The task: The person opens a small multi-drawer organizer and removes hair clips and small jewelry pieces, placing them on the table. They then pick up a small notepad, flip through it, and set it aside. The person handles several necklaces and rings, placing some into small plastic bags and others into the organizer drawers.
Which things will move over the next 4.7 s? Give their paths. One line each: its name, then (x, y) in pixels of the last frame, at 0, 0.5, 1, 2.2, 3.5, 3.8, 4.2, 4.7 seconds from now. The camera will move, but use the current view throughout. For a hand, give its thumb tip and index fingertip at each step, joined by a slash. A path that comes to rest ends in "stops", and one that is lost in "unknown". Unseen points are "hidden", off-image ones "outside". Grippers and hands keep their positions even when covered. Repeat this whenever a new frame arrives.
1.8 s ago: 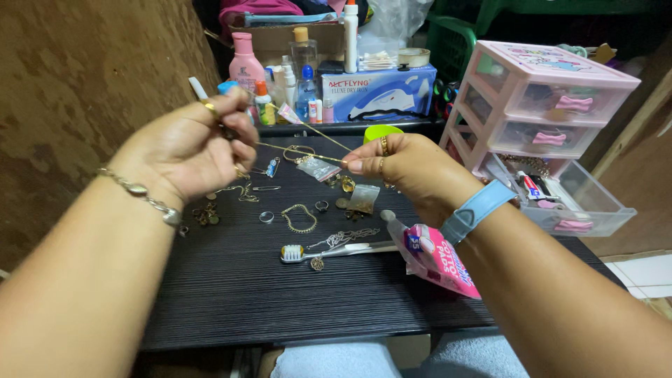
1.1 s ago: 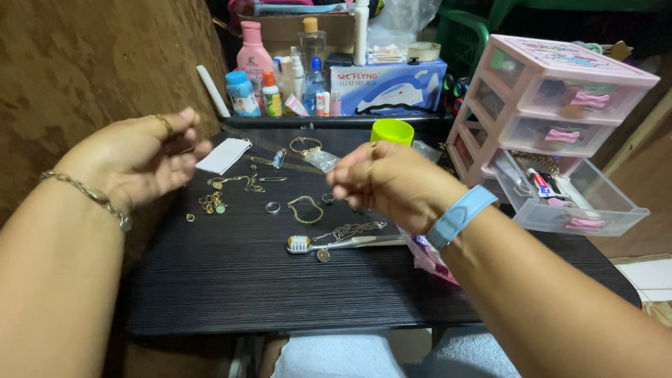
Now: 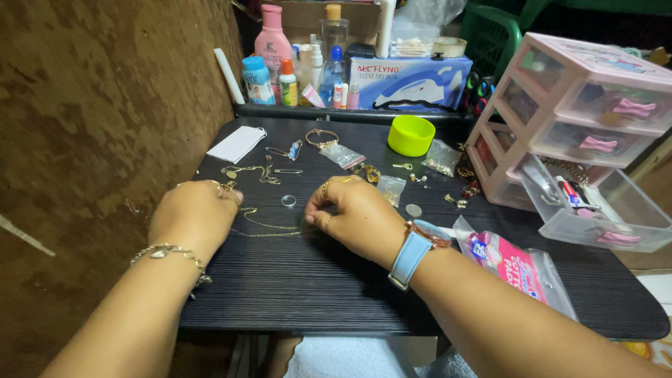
small gold ring: hidden hidden hidden (354, 180) (341, 126) (342, 124) (234, 142) (226, 173)
left hand: (237, 197)/(228, 208) (212, 175)/(210, 176) (220, 168)/(218, 173) (217, 168)/(212, 175) (324, 124)/(325, 125) (328, 121)/(325, 122) (223, 140)/(229, 142) (215, 168)/(221, 168)
right hand: (314, 219)/(314, 214) (320, 213)/(312, 201) (340, 202)/(335, 196) (361, 176)/(361, 179) (352, 193)/(356, 181) (348, 193)/(354, 181) (390, 169)/(394, 165) (354, 178)/(358, 177)

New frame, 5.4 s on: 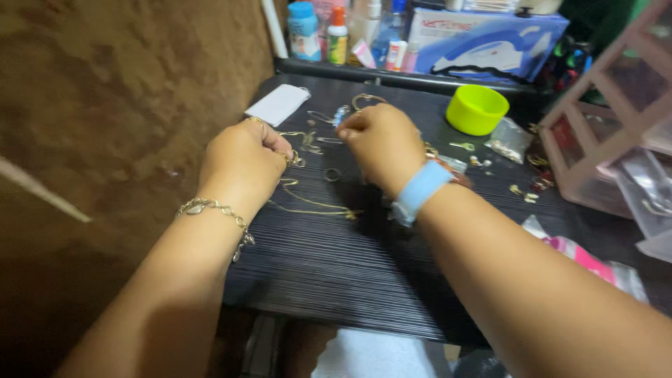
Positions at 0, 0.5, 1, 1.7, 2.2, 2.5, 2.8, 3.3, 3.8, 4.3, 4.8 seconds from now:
small gold ring: (293, 159) (318, 167) hidden hidden (369, 167) stops
left hand: (277, 156)/(283, 157) (309, 168)/(303, 161) (347, 179)/(348, 174) (607, 150)/(595, 140) outside outside outside outside (649, 177)/outside (644, 174)/(667, 168) outside
right hand: (341, 135)/(342, 133) (473, 166)/(466, 159) (443, 211)/(439, 201) outside outside outside outside outside outside outside outside

